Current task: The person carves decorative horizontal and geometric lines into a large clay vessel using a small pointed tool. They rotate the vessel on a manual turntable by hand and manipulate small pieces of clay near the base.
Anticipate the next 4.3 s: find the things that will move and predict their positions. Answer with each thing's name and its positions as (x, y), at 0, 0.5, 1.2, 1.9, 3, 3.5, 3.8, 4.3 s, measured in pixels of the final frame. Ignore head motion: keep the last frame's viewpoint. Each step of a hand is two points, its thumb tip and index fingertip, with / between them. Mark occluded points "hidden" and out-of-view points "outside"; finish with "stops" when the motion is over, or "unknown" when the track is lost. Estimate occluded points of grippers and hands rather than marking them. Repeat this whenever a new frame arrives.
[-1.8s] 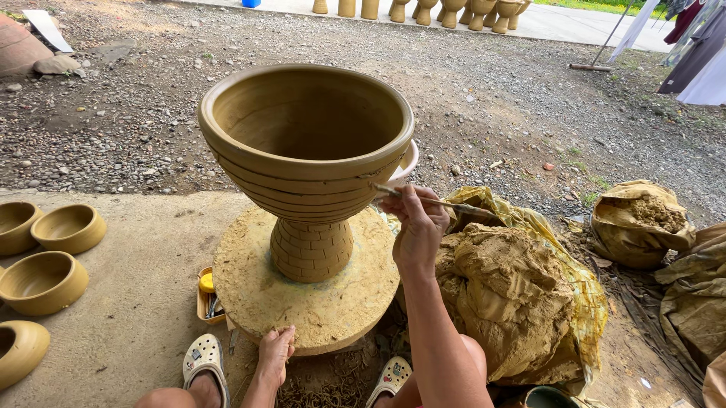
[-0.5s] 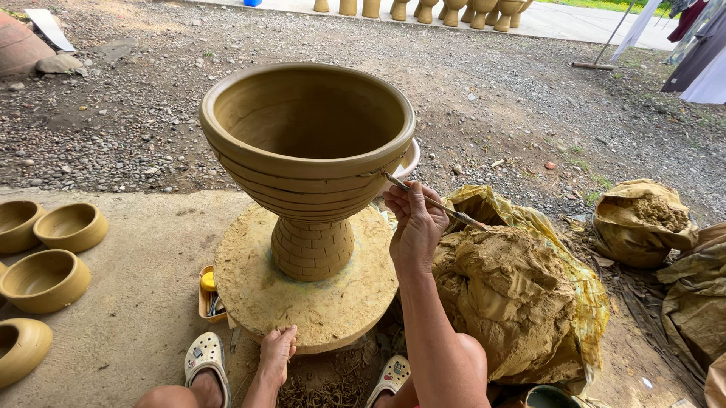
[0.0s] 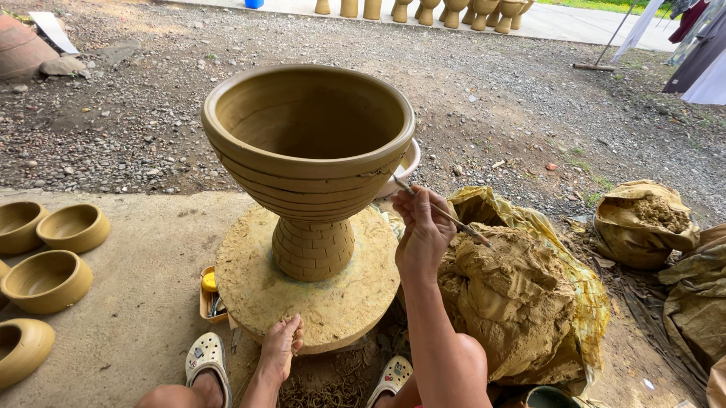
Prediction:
thin pointed carving tool: (440, 211) (429, 210) (425, 185) (401, 185) (392, 263) (433, 163) (448, 155) (389, 297)
left hand: (296, 317)/(299, 326) (306, 312)/(309, 319) (344, 235)/(358, 251) (319, 238)/(328, 248) (323, 358)/(325, 367) (307, 360)/(292, 328) (309, 368)/(289, 327) (313, 371)/(297, 332)
right hand: (424, 195)/(416, 191) (410, 194)/(401, 190) (399, 190)/(395, 182) (376, 181)/(380, 178) (372, 268)/(365, 274) (408, 159)/(404, 156) (414, 153)/(414, 158) (366, 309)/(377, 310)

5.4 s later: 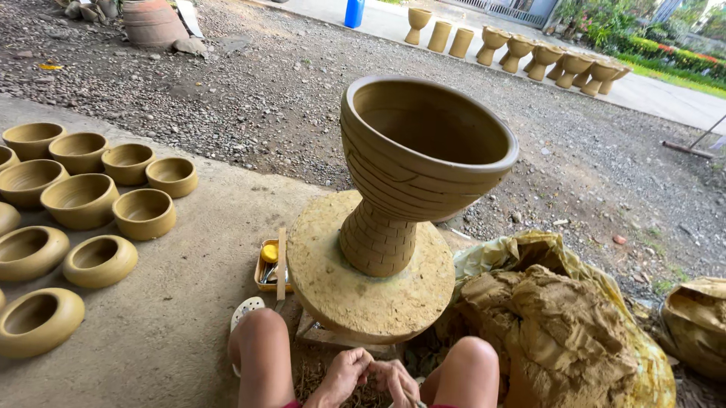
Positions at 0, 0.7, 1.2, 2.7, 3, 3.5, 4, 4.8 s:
large clay pedestal vessel: (415, 172) (405, 173) (394, 171) (411, 164) stops
round pottery turntable: (370, 274) (366, 274) (363, 273) (395, 254) (396, 254) (381, 264) stops
thin pointed carving tool: (402, 391) (437, 272) (514, 215) (513, 201) (516, 247) (433, 352) (448, 332) (466, 273)
left hand: (369, 355)/(369, 369) (334, 325)/(324, 301) (336, 338)/(332, 316) (393, 184)/(341, 147) (392, 185)/(351, 144) (370, 199)/(362, 194) (406, 265)/(410, 278) (418, 218)/(351, 174)
right hand: (388, 356)/(375, 358) (421, 250)/(432, 242) (503, 192)/(507, 184) (492, 179)/(502, 173) (492, 218)/(500, 213) (430, 319)/(394, 312) (425, 302)/(420, 297) (456, 242)/(465, 242)

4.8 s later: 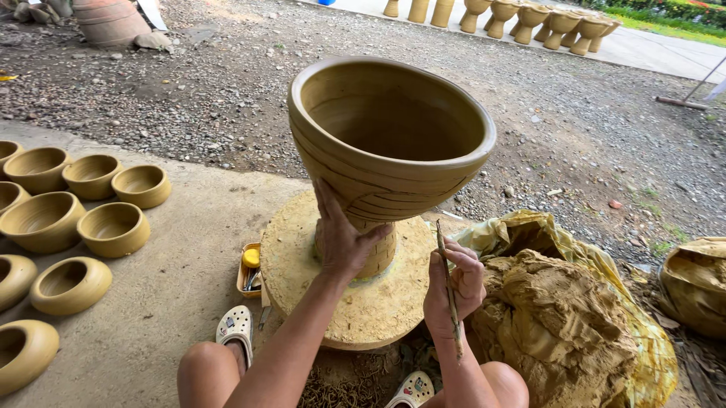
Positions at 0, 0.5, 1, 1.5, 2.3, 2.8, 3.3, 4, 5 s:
thin pointed carving tool: (449, 289) (455, 273) (463, 269) (424, 279) (423, 268) (417, 251) (465, 272) (457, 254) (453, 246)
left hand: (394, 227)/(317, 180) (384, 216)/(310, 171) (383, 212)/(310, 168) (378, 210)/(308, 162) stops
right hand: (437, 253)/(447, 253) (446, 235)/(458, 238) (456, 233)/(464, 233) (429, 247)/(430, 228) (427, 246)/(435, 214) (419, 245)/(438, 201) (456, 246)/(463, 229) (446, 215)/(457, 218) (444, 209)/(450, 210)

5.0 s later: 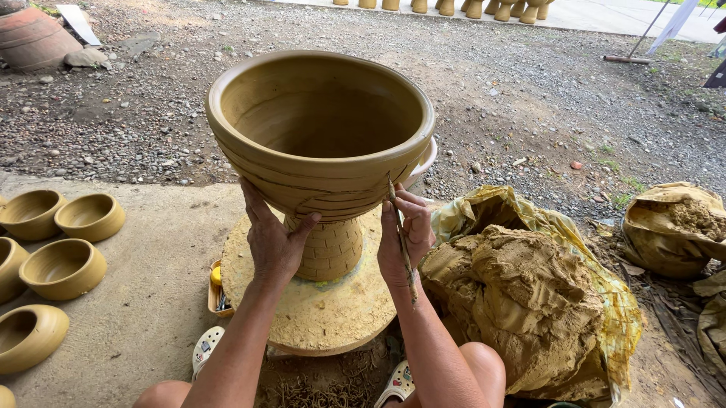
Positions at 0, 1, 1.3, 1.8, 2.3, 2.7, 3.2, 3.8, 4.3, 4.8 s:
thin pointed carving tool: (403, 241) (406, 244) (415, 266) (373, 343) (373, 264) (372, 258) (377, 250) (387, 248) stops
left hand: (321, 215)/(241, 178) (325, 215)/(243, 181) (290, 221)/(256, 203) (300, 248)/(310, 268) (312, 376)/(287, 339) (320, 374)/(297, 349) (322, 364)/(303, 352) (313, 212)/(231, 158) (315, 212)/(229, 170) (318, 212)/(230, 172)
right hand: (389, 204)/(394, 205) (393, 205)/(395, 211) (399, 219)/(399, 226) (332, 285)/(332, 292) (358, 219)/(366, 223) (359, 214)/(366, 216) (364, 207)/(372, 210) (374, 209)/(382, 208) (377, 207)/(384, 206) (380, 206)/(386, 210)

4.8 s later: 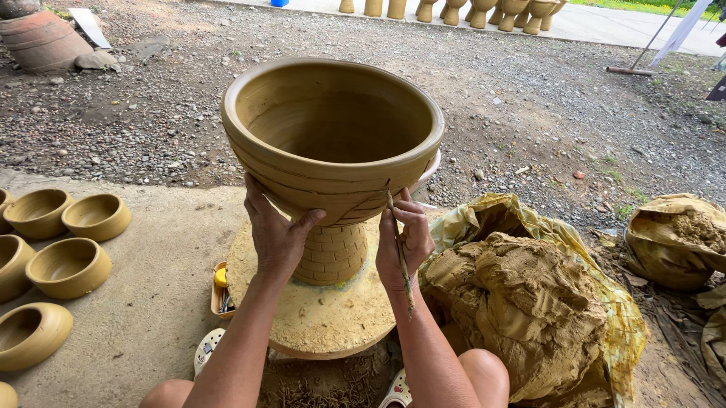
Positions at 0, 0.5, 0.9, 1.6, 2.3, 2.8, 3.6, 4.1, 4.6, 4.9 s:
thin pointed carving tool: (399, 249) (393, 266) (377, 259) (382, 255) (394, 251) (390, 306) (378, 256) (384, 254) (388, 253) (391, 253)
left hand: (328, 213)/(244, 173) (334, 214)/(248, 178) (342, 215)/(252, 179) (349, 214)/(260, 185) (339, 215)/(264, 196) (292, 217)/(307, 236) (324, 248)/(268, 201) (328, 253)/(273, 204) (331, 254)/(277, 206) (337, 254)/(280, 209)
right hand: (388, 209)/(394, 213) (381, 218)/(383, 223) (364, 215)/(371, 220) (370, 212)/(375, 217) (379, 213)/(383, 221) (353, 239)/(354, 247) (363, 215)/(372, 218) (371, 213)/(377, 215) (375, 210)/(382, 215) (379, 212)/(384, 218)

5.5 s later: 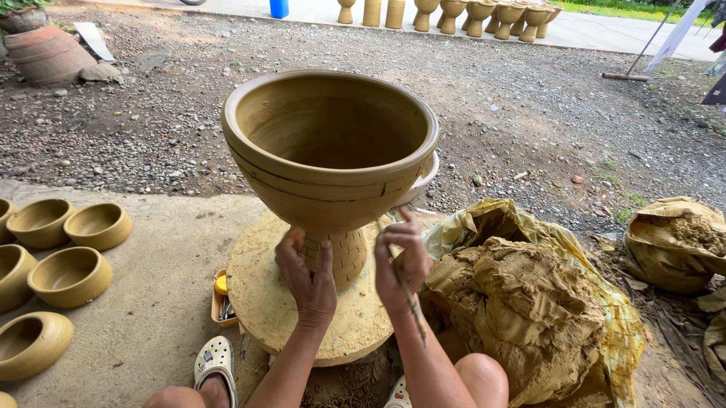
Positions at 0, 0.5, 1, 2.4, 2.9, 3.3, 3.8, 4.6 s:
thin pointed carving tool: (405, 286) (392, 267) (376, 259) (401, 267) (387, 308) (371, 263) (368, 255) (383, 259)
left hand: (330, 242)/(309, 231) (309, 230)/(272, 222) (333, 248)/(278, 209) (340, 252)/(298, 225) (308, 241)/(308, 250) (337, 250)/(286, 216) (346, 252)/(297, 221) (360, 260)/(302, 221)
right hand: (384, 231)/(383, 238) (375, 228)/(379, 233) (362, 215)/(369, 220) (389, 222)/(388, 227) (354, 252)/(352, 259) (355, 220)/(363, 222) (357, 212)/(362, 215) (372, 216)/(376, 226)

